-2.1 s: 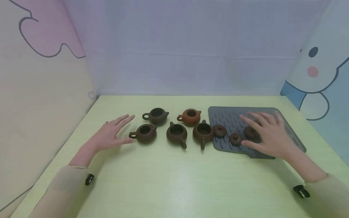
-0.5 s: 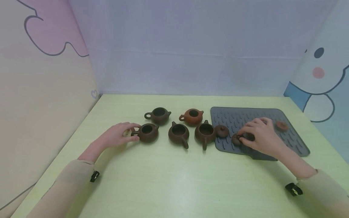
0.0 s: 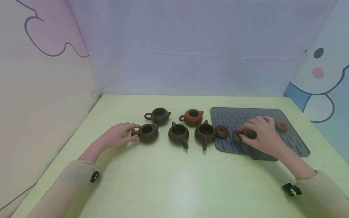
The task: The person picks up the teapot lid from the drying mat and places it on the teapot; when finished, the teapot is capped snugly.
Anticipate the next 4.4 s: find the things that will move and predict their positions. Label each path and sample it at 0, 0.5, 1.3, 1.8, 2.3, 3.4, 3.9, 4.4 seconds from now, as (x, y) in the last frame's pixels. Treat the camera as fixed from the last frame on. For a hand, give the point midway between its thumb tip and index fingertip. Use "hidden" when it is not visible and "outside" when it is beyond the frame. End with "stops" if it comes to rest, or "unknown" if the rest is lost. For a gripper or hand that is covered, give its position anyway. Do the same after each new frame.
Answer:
small brown teapot lid: (238, 136) (232, 132) (207, 127) (186, 127) (169, 126) (146, 127) (146, 129) (146, 130)
right hand: (240, 135) (233, 131) (210, 126) (188, 126) (170, 125) (146, 124) (145, 126) (146, 127)

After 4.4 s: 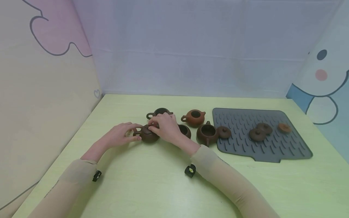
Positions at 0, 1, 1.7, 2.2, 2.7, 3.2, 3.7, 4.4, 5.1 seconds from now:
reddish-brown teapot lid: (224, 133) (224, 133) (224, 133) (224, 133) (224, 133) (224, 132) (224, 132) (221, 119) (196, 122)
left hand: (141, 133) (143, 129) (158, 127) (169, 128) (171, 131) stops
right hand: (147, 127) (159, 124) (186, 121) (211, 119) (225, 124) (225, 130) (225, 129) (222, 117) (196, 120)

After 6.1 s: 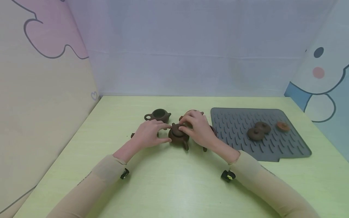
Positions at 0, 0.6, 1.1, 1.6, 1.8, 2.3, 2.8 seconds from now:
left hand: (170, 134) (170, 134) (170, 134) (170, 134) (170, 133) (180, 129) (193, 129)
right hand: (178, 128) (178, 129) (180, 128) (187, 126) (190, 126) (202, 122) (216, 120)

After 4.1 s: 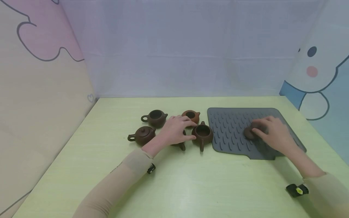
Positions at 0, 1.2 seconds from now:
large dark brown teapot lid: (251, 133) (241, 127)
right hand: (252, 126) (241, 125)

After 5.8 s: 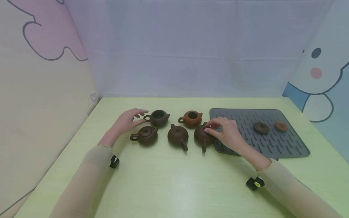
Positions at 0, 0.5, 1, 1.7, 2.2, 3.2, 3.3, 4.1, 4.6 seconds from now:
dark gray-brown teapot lid: (261, 128) (261, 128) (261, 128) (261, 128) (261, 128) (262, 127) (262, 128) (244, 118) (221, 109)
right hand: (205, 130) (205, 130) (213, 125) (238, 121) (252, 119) (263, 125) (263, 124) (245, 114) (222, 107)

